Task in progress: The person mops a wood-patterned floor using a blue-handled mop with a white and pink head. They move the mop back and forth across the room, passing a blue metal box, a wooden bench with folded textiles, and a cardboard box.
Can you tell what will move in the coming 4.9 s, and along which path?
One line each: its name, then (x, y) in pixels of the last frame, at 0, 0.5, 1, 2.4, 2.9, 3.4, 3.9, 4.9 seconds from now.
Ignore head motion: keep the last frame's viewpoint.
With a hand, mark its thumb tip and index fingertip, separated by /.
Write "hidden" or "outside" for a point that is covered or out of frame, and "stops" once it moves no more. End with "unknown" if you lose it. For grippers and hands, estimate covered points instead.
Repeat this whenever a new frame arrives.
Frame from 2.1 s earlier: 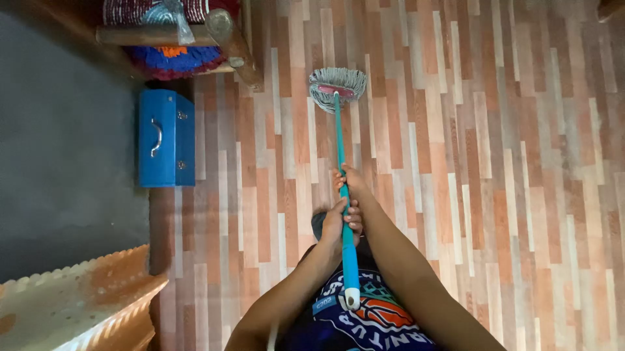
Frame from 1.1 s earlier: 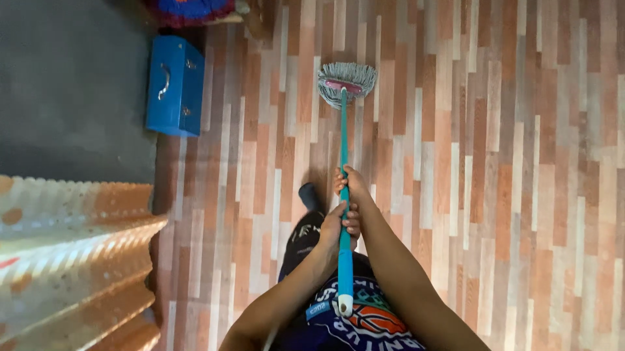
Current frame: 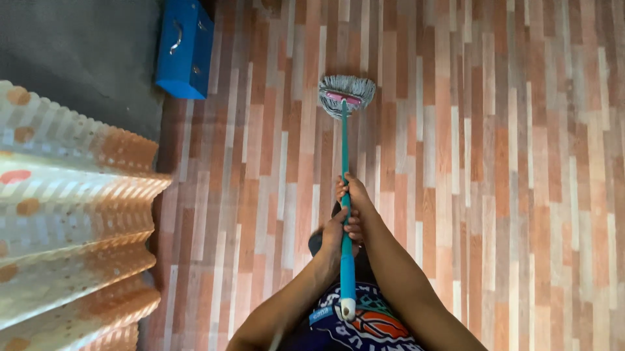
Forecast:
blue-handled string mop: (345, 161) (343, 168) (338, 169) (344, 184) (343, 192) (338, 195) (335, 206) (300, 238)
left hand: (349, 208)/(357, 211) (349, 211)/(356, 214) (344, 211)/(350, 215) (349, 222)/(354, 228) (348, 226)/(351, 233) (342, 229)/(347, 234) (337, 244)/(343, 249) (302, 285)/(310, 289)
right hand: (343, 171)/(339, 179) (342, 178)/(337, 184) (338, 176)/(330, 183) (344, 191)/(336, 198) (340, 198)/(333, 205) (334, 202)/(331, 209) (329, 216)/(325, 221) (298, 244)/(292, 251)

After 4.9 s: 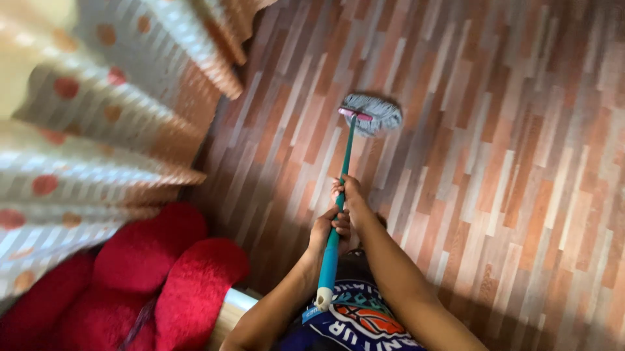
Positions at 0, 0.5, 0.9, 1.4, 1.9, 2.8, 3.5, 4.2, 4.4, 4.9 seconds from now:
blue-handled string mop: (346, 166) (284, 169) (268, 148) (287, 99) (334, 59) (362, 24) (361, 17) (370, 20) stops
left hand: (339, 207)/(346, 211) (286, 216)/(295, 216) (265, 195)/(276, 195) (283, 139)/(292, 141) (329, 90)/(338, 93) (351, 55)/(359, 58) (348, 44)/(357, 48) (342, 55)/(352, 58) stops
right hand: (340, 174)/(333, 179) (289, 175)/(283, 184) (273, 161)/(267, 166) (286, 115)/(285, 122) (325, 77)/(325, 82) (351, 43)/(348, 50) (358, 47)/(349, 48) (364, 50)/(356, 48) (363, 45)/(355, 52) (359, 36)/(355, 42)

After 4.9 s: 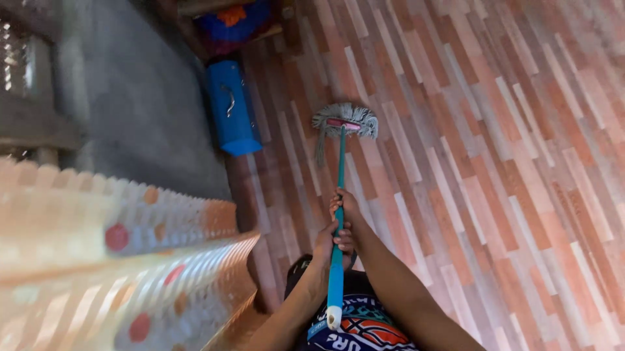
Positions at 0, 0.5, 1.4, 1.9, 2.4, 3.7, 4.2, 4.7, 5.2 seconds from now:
blue-handled string mop: (341, 178) (340, 173) (348, 146) (352, 136) (353, 133) (355, 95) (359, 103) (364, 90) (366, 92)
left hand: (339, 222)/(349, 224) (344, 214)/(354, 216) (357, 189)/(368, 183) (364, 180)/(376, 177) (366, 166)/(375, 169) (361, 119)/(369, 122) (371, 127)/(378, 129) (376, 120)/(384, 120) (375, 122)/(384, 123)
right hand: (335, 187)/(334, 193) (337, 180)/(337, 187) (345, 157)/(345, 162) (348, 150)/(349, 154) (353, 145)/(352, 151) (352, 113)/(354, 116) (358, 118)/(359, 126) (364, 106)/(366, 112) (364, 107)/(362, 114)

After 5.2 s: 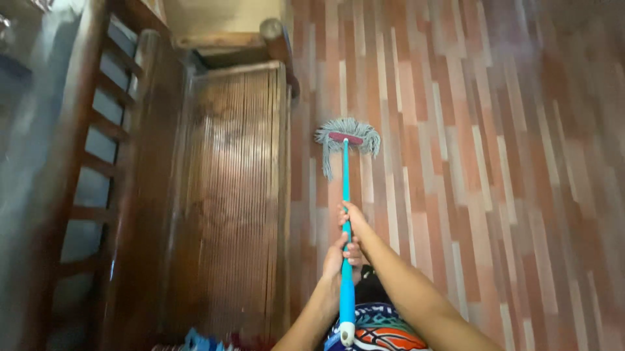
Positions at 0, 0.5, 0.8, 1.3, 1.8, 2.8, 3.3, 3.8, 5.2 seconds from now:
blue-handled string mop: (346, 191) (347, 186) (348, 178) (348, 177) (351, 151) (348, 150) (351, 153) (349, 156) (343, 182)
left hand: (348, 233)/(357, 238) (348, 229)/(356, 234) (348, 222)/(356, 228) (351, 216)/(358, 222) (351, 189)/(357, 193) (349, 183)/(358, 185) (353, 186)/(362, 190) (351, 193)/(361, 196) (345, 220)/(354, 225)
right hand: (341, 200)/(338, 207) (344, 195)/(338, 201) (344, 188)/(338, 193) (345, 187)/(339, 191) (345, 162)/(340, 166) (346, 162)/(336, 169) (348, 165)/(340, 172) (348, 166)/(339, 174) (341, 188)/(333, 196)

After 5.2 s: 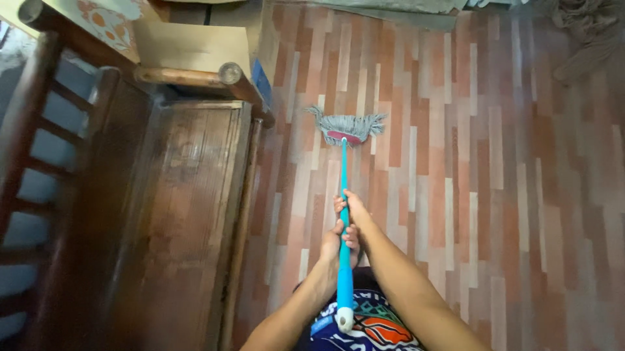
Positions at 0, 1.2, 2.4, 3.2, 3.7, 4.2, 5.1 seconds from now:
blue-handled string mop: (344, 181) (356, 165) (357, 170) (349, 169) (351, 172) (353, 177) (345, 175)
left hand: (342, 219)/(352, 225) (362, 194)/(369, 198) (361, 198)/(368, 202) (358, 200)/(364, 205) (359, 200)/(365, 204) (358, 207)/(363, 211) (350, 204)/(355, 210)
right hand: (340, 188)/(332, 196) (355, 173)/(347, 178) (354, 177)/(356, 186) (350, 173)/(348, 184) (350, 179)/(350, 188) (350, 181)/(353, 192) (344, 182)/(331, 189)

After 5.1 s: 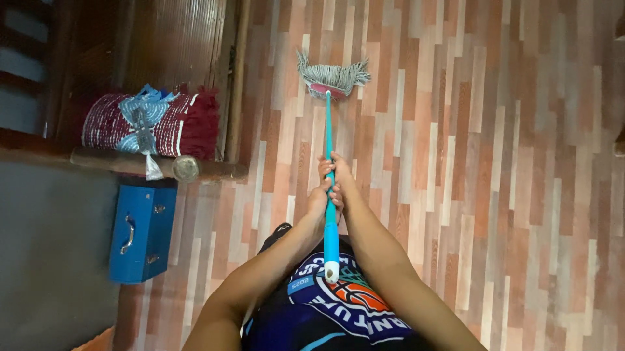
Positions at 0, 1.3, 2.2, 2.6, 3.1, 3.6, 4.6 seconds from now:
blue-handled string mop: (329, 144) (323, 177) (315, 193) (315, 193) (318, 192) (320, 199) (309, 218)
left hand: (332, 177)/(337, 183) (328, 216)/(334, 221) (313, 235)/(318, 234) (316, 233)/(321, 235) (318, 230)/(323, 233) (326, 240)/(333, 243) (308, 258)/(313, 262)
right hand: (330, 149)/(316, 157) (323, 180)/(324, 194) (315, 196)/(311, 204) (315, 191)/(314, 200) (320, 193)/(319, 204) (320, 201)/(319, 213) (312, 218)/(306, 230)

